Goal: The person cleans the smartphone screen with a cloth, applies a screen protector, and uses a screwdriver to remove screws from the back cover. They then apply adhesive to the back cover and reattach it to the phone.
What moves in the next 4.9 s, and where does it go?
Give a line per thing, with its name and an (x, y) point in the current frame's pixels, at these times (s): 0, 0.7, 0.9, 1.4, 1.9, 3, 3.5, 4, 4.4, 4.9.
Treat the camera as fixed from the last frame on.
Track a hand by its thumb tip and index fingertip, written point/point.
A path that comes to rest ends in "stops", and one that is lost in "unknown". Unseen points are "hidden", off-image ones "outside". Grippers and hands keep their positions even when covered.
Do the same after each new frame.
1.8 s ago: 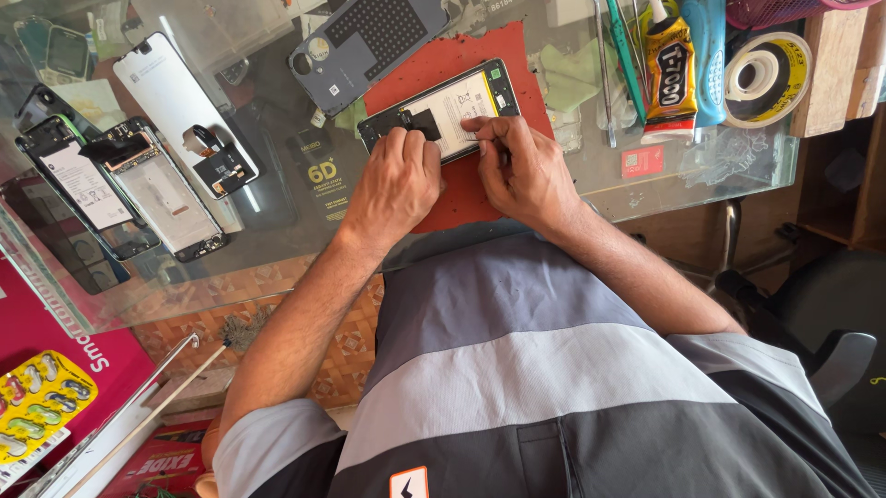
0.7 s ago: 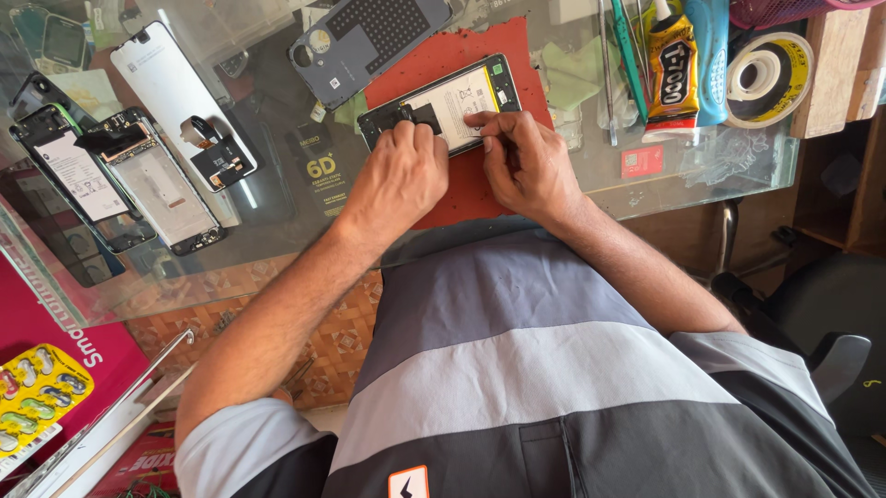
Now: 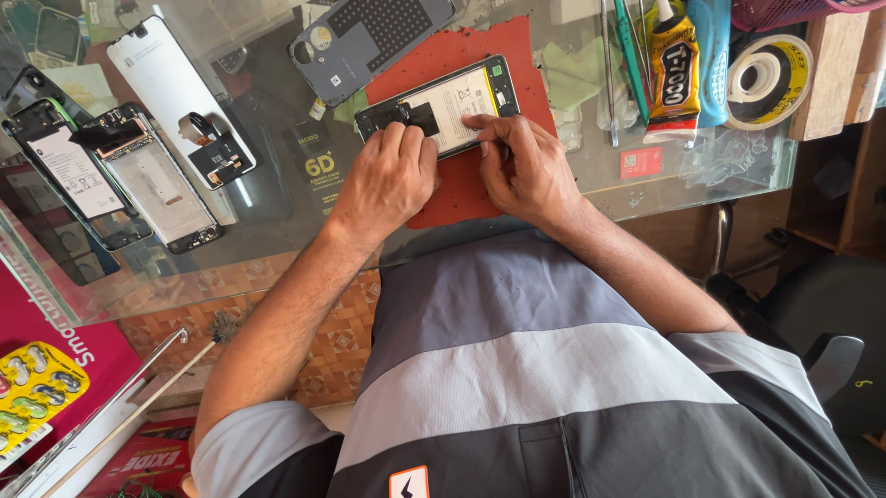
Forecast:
open-backed light green smartphone: (438, 113) (430, 124) (427, 124) (429, 122) (432, 116) (458, 112) (462, 110) (456, 109) (458, 117) (450, 111)
left hand: (423, 151)/(415, 159) (400, 177)/(397, 150) (409, 180)/(409, 154) (413, 173)/(412, 165) (415, 150)/(409, 163) (466, 155)/(422, 89) (495, 133)/(421, 103) (488, 129)/(414, 103) (488, 121)/(412, 105) (485, 125)/(425, 98)
right hand: (488, 144)/(491, 137) (486, 151)/(488, 145) (485, 152)/(486, 147) (487, 152)/(489, 147) (481, 149)/(483, 144) (551, 115)/(554, 73) (498, 130)/(501, 84) (484, 128)/(491, 80) (495, 128)/(494, 79) (469, 138)/(471, 101)

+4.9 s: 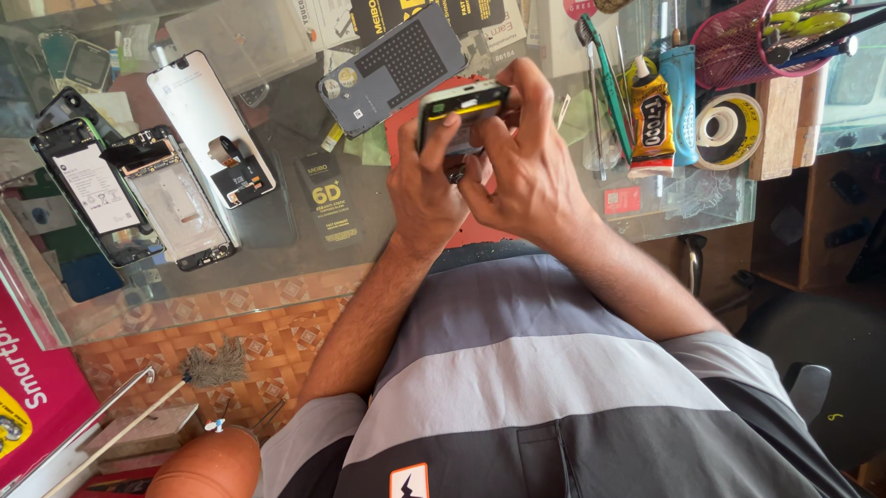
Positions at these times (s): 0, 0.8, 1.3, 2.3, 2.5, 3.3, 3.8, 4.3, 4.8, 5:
open-backed light green smartphone: (462, 131) (467, 135) (463, 134) (461, 139) (459, 141) (421, 137) stops
left hand: (489, 148)/(445, 117) (484, 148)/(446, 137) (489, 147)/(457, 120) (489, 145)/(451, 129) (485, 147)/(452, 128) (463, 119)/(410, 127) (464, 122)/(413, 126) (464, 122)/(412, 127) (458, 122)/(406, 128) (466, 125)/(406, 130)
right hand: (478, 156)/(484, 123) (500, 135)/(497, 102) (498, 127)/(494, 107) (498, 141)/(498, 118) (500, 139)/(496, 120) (479, 165)/(487, 152) (470, 164)/(482, 157) stops

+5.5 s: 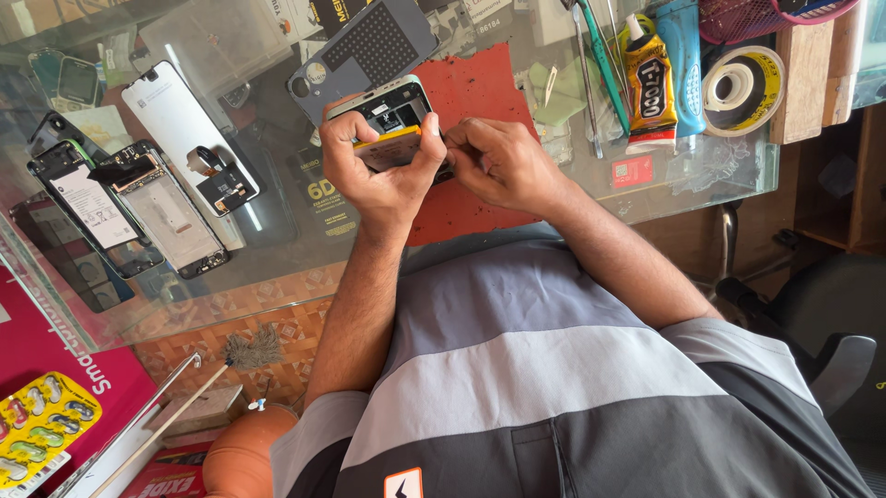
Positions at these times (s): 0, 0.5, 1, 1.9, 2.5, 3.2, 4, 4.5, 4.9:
open-backed light green smartphone: (390, 136) (393, 137) (394, 135) (394, 132) (402, 120) (404, 111) (435, 109) (475, 174) (461, 140)
left hand: (432, 115)/(373, 132) (437, 121)/(379, 130) (438, 119)/(391, 138) (434, 110)/(386, 130) (387, 99)/(336, 60) (401, 85)/(343, 34) (392, 126)/(362, 101) (447, 197)/(515, 187) (481, 202)/(446, 116)
right hand: (453, 155)/(453, 146) (458, 159)/(458, 154) (456, 155)/(456, 160) (465, 154)/(469, 159) (534, 109)/(522, 111) (452, 131)/(452, 120) (480, 113)/(497, 39) (479, 125)/(470, 71) (468, 183)/(471, 61)

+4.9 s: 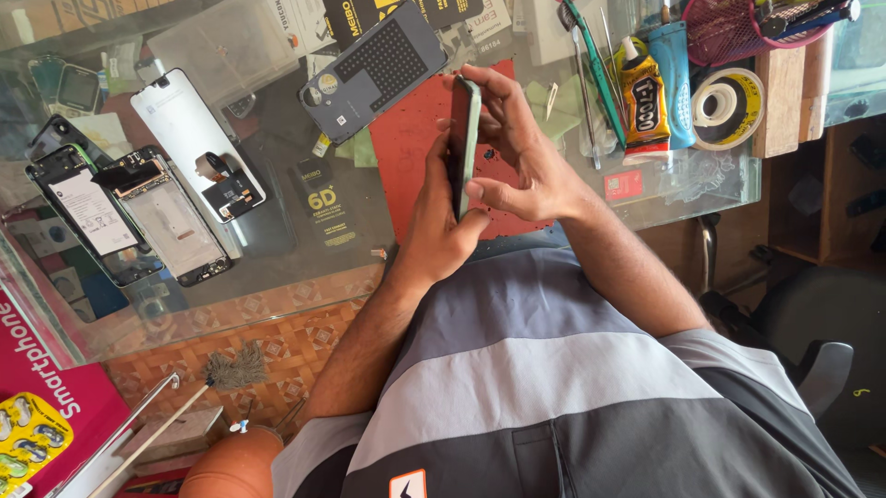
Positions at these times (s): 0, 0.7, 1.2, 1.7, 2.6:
open-backed light green smartphone: (464, 149) (478, 147) (432, 166) (455, 186) (472, 191)
thin metal pry tool: (586, 100) (586, 100) (581, 83) (579, 75) (571, 234)
left hand: (480, 209)/(449, 128) (497, 198)/(440, 119) (445, 197)/(463, 142) (448, 179)/(453, 139) (470, 204)/(462, 147)
right hand: (471, 188)/(478, 76) (491, 193)/(483, 71) (565, 85)/(556, 74) (584, 96)/(601, 101) (538, 209)/(548, 205)

